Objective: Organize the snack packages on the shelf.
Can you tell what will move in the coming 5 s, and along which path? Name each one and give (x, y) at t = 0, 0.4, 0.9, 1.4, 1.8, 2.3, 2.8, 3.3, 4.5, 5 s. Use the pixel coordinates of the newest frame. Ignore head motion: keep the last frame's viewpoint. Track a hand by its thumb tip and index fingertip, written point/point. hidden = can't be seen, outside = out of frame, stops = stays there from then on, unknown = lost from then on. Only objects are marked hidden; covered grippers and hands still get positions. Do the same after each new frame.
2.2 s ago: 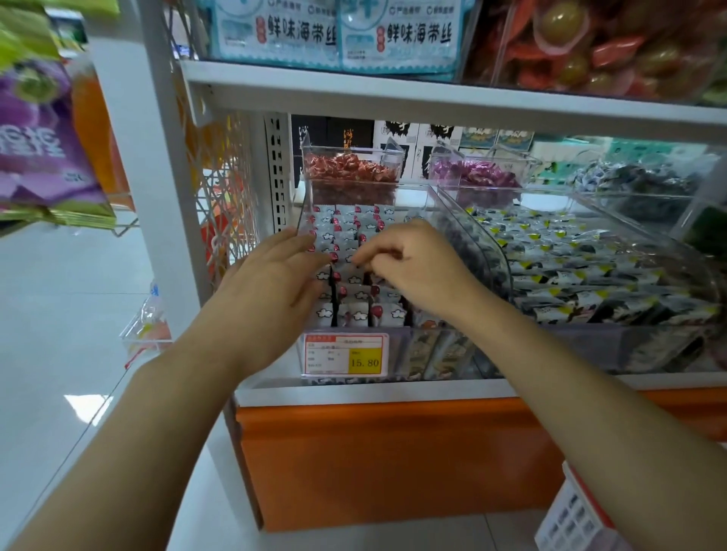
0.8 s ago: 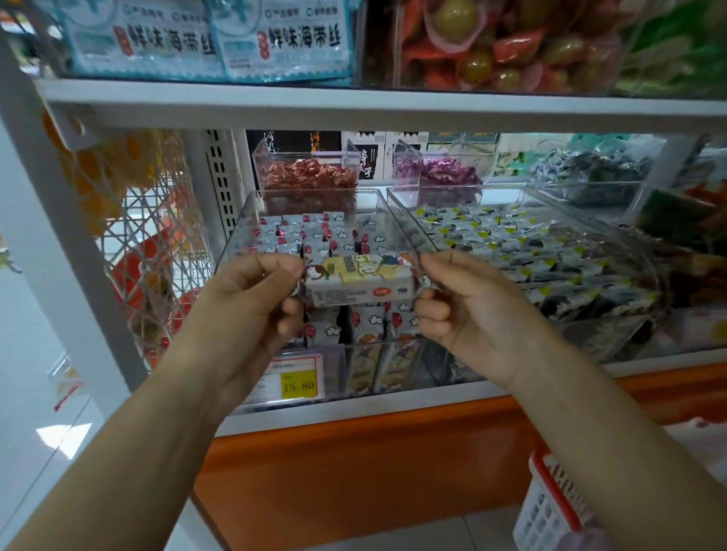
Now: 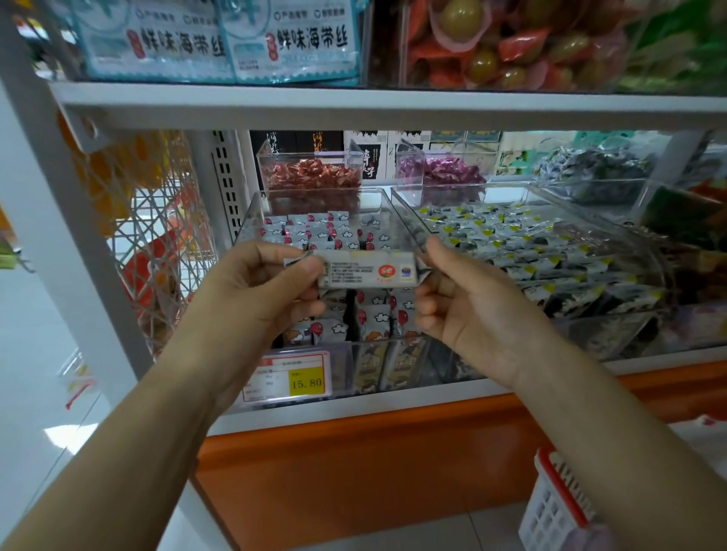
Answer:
cartoon-printed snack bar packet: (366, 270) (369, 268) (372, 264) (366, 278) (369, 290) (371, 304) (360, 259) (342, 271) hidden hidden
cartoon-printed snack bar packet: hidden hidden hidden hidden hidden hidden hidden hidden (289, 280) (318, 252)
left hand: (314, 267)/(310, 264) (310, 271)/(314, 264) (310, 256)/(316, 261) (325, 290)/(332, 238) (340, 288)/(346, 247) (338, 275)/(353, 281) (270, 251)/(286, 237) (306, 318)/(291, 307) (253, 297)/(262, 281) (269, 268)/(260, 227)
right hand: (421, 249)/(410, 265) (419, 252)/(406, 271) (425, 255)/(415, 260) (414, 258)/(409, 241) (396, 271)/(398, 271) (398, 266)/(401, 279) (392, 261)/(395, 228) (366, 251)/(372, 234) (290, 268)/(285, 267) (352, 208)/(353, 215)

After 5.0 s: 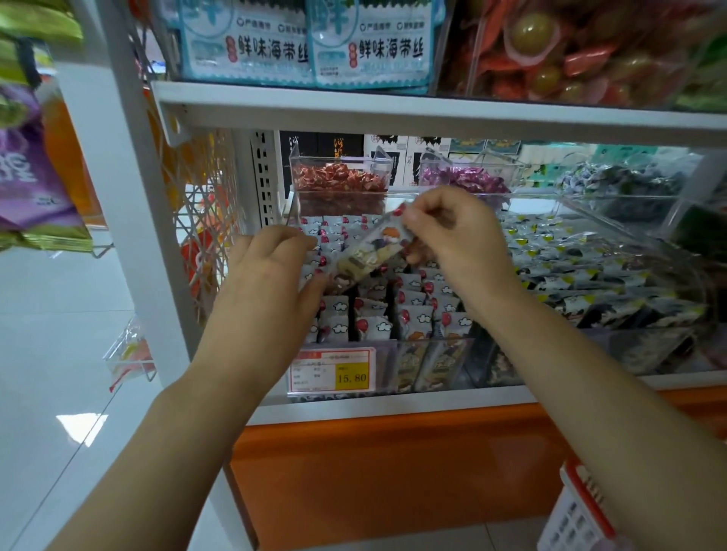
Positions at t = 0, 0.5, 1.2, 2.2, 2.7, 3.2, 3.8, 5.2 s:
cartoon-printed snack bar packet: (369, 251) (417, 264) (416, 261) (428, 297) (408, 311) (415, 302) (413, 300) (424, 258)
left hand: (323, 264)/(315, 225) (366, 256)/(369, 263) (367, 247)/(379, 258) (405, 279)/(403, 275) (385, 288)/(393, 297) (398, 295)/(402, 259) (394, 282)/(404, 260) (359, 311)/(352, 301)
right hand: (404, 210)/(407, 217) (465, 247)/(456, 255) (462, 271)/(465, 259) (448, 260)/(449, 276) (433, 274)/(430, 288) (440, 278)/(435, 288) (441, 299)/(442, 293) (448, 239)/(447, 231)

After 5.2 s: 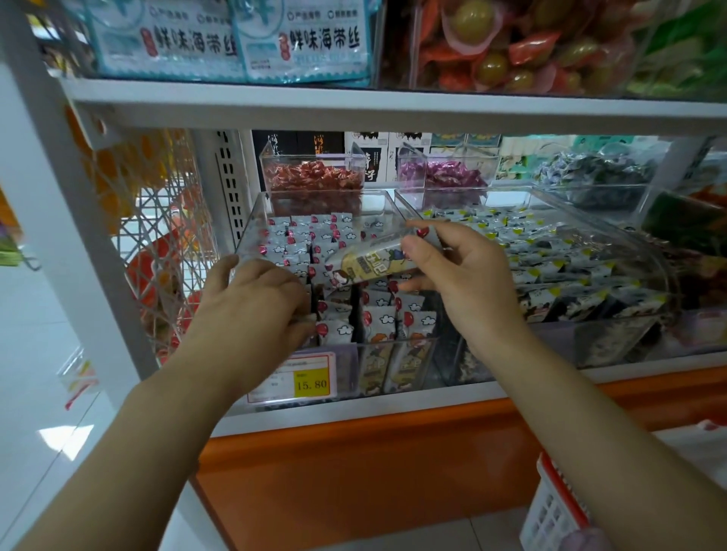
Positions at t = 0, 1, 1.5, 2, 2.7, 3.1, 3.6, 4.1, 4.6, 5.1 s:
cartoon-printed snack bar packet: (381, 258) (330, 263) (303, 277) hidden hidden hidden hidden hidden hidden hidden
cartoon-printed snack bar packet: hidden hidden hidden (295, 275) (308, 242) (360, 256) (359, 264) (367, 262) (368, 274) (374, 285)
left hand: (320, 314)/(314, 304) (294, 320)/(293, 322) (272, 301)/(286, 295) (256, 285)/(272, 268) (258, 261)/(266, 228) (306, 258)/(315, 252) (295, 256)/(302, 261) (306, 268)/(315, 252) (313, 273)/(324, 252) (339, 285)/(344, 256)
right hand: (405, 237)/(401, 229) (321, 240)/(333, 231) (279, 289)/(294, 280) (293, 257)/(305, 272) (333, 205)/(340, 211) (412, 233)/(408, 239) (421, 245)/(418, 249) (427, 260)/(423, 244) (420, 250)/(417, 251) (407, 253)/(402, 269)

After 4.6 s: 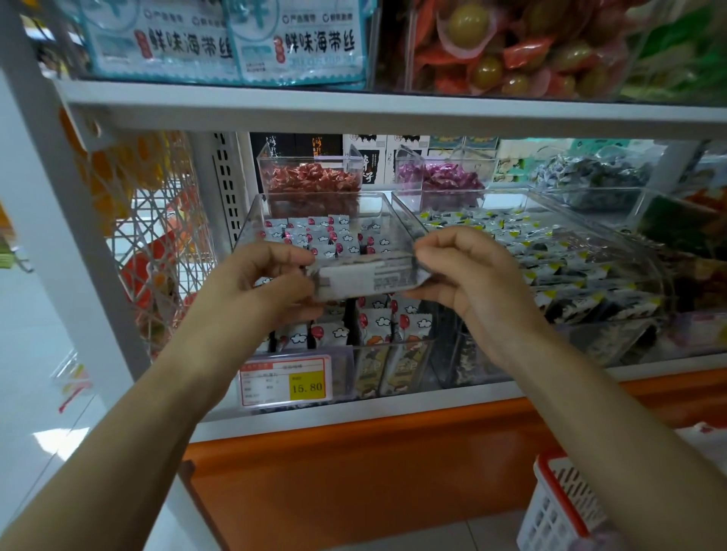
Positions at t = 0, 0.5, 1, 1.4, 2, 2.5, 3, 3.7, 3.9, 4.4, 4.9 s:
cartoon-printed snack bar packet: (363, 276) (370, 287) (355, 310) (360, 297) (355, 302) (342, 249) (346, 244) (300, 262) hidden hidden hidden
cartoon-printed snack bar packet: hidden hidden hidden hidden hidden hidden hidden hidden hidden (288, 250) (350, 246)
left hand: (309, 276)/(320, 254) (334, 287)/(339, 258) (323, 282)/(318, 311) (345, 305)/(336, 277) (322, 276)/(339, 249) (292, 232)/(302, 226) (295, 292)/(302, 289) (278, 293)/(285, 268) (269, 291)/(267, 253) (261, 283)/(266, 245) (295, 255)/(288, 217)
right hand: (416, 252)/(412, 254) (403, 256)/(398, 271) (387, 266)/(386, 288) (390, 263)/(387, 272) (404, 297)/(394, 299) (365, 264)/(362, 229) (358, 234)/(365, 214) (284, 269)/(286, 246) (289, 262)/(277, 262) (281, 244)/(286, 246) (402, 213)/(403, 218)

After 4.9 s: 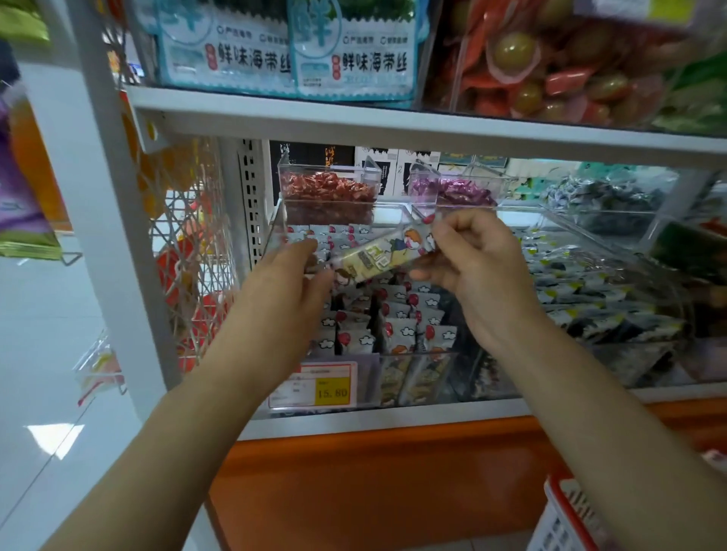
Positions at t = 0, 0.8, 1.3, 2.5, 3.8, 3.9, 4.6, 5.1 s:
cartoon-printed snack bar packet: (379, 256) (390, 274) (395, 271) (392, 314) (385, 298) (369, 278) (347, 232) hidden
left hand: (327, 262)/(320, 224) (335, 263)/(347, 271) (337, 269)/(358, 273) (372, 289)/(362, 306) (350, 280)/(367, 266) (338, 262)/(349, 249) (329, 282)/(322, 272) (303, 287)/(287, 237)
right hand: (432, 226)/(433, 231) (444, 252)/(444, 269) (452, 258)/(450, 262) (411, 274)/(411, 292) (423, 278)/(415, 287) (417, 275)/(398, 265) (344, 217)/(356, 214) (314, 253)/(305, 260)

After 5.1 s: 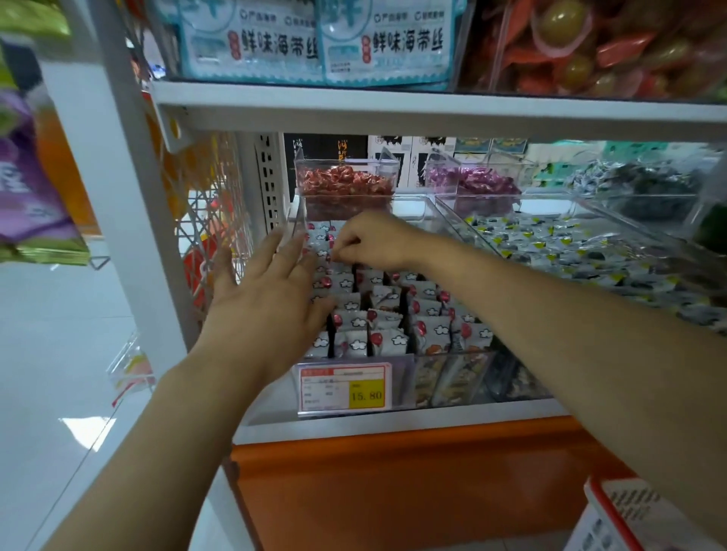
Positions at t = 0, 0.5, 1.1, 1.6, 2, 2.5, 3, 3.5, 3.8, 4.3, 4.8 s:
cartoon-printed snack bar packet: hidden (340, 248) (418, 260) (434, 270) (421, 267) (432, 278) (428, 285) (431, 305) (421, 310) (427, 302) (440, 234)
left hand: (334, 286)/(315, 234) (334, 286)/(317, 239) (367, 258)/(371, 245) (363, 260)/(387, 287) (358, 254)/(360, 264) (373, 262)/(380, 268) (394, 284)/(393, 246) (408, 277)/(392, 290) (395, 272)/(380, 306) (404, 287)/(410, 266) (331, 211)/(333, 194)
right hand: (341, 250)/(331, 257) (337, 243)/(337, 244) (469, 233)/(467, 239) (486, 249)/(481, 257) (484, 256)/(483, 262) (489, 251)/(481, 264) (461, 272)/(457, 268) (455, 273)/(453, 284) (455, 274)/(451, 286) (459, 285)/(458, 295) (467, 238)/(468, 211)

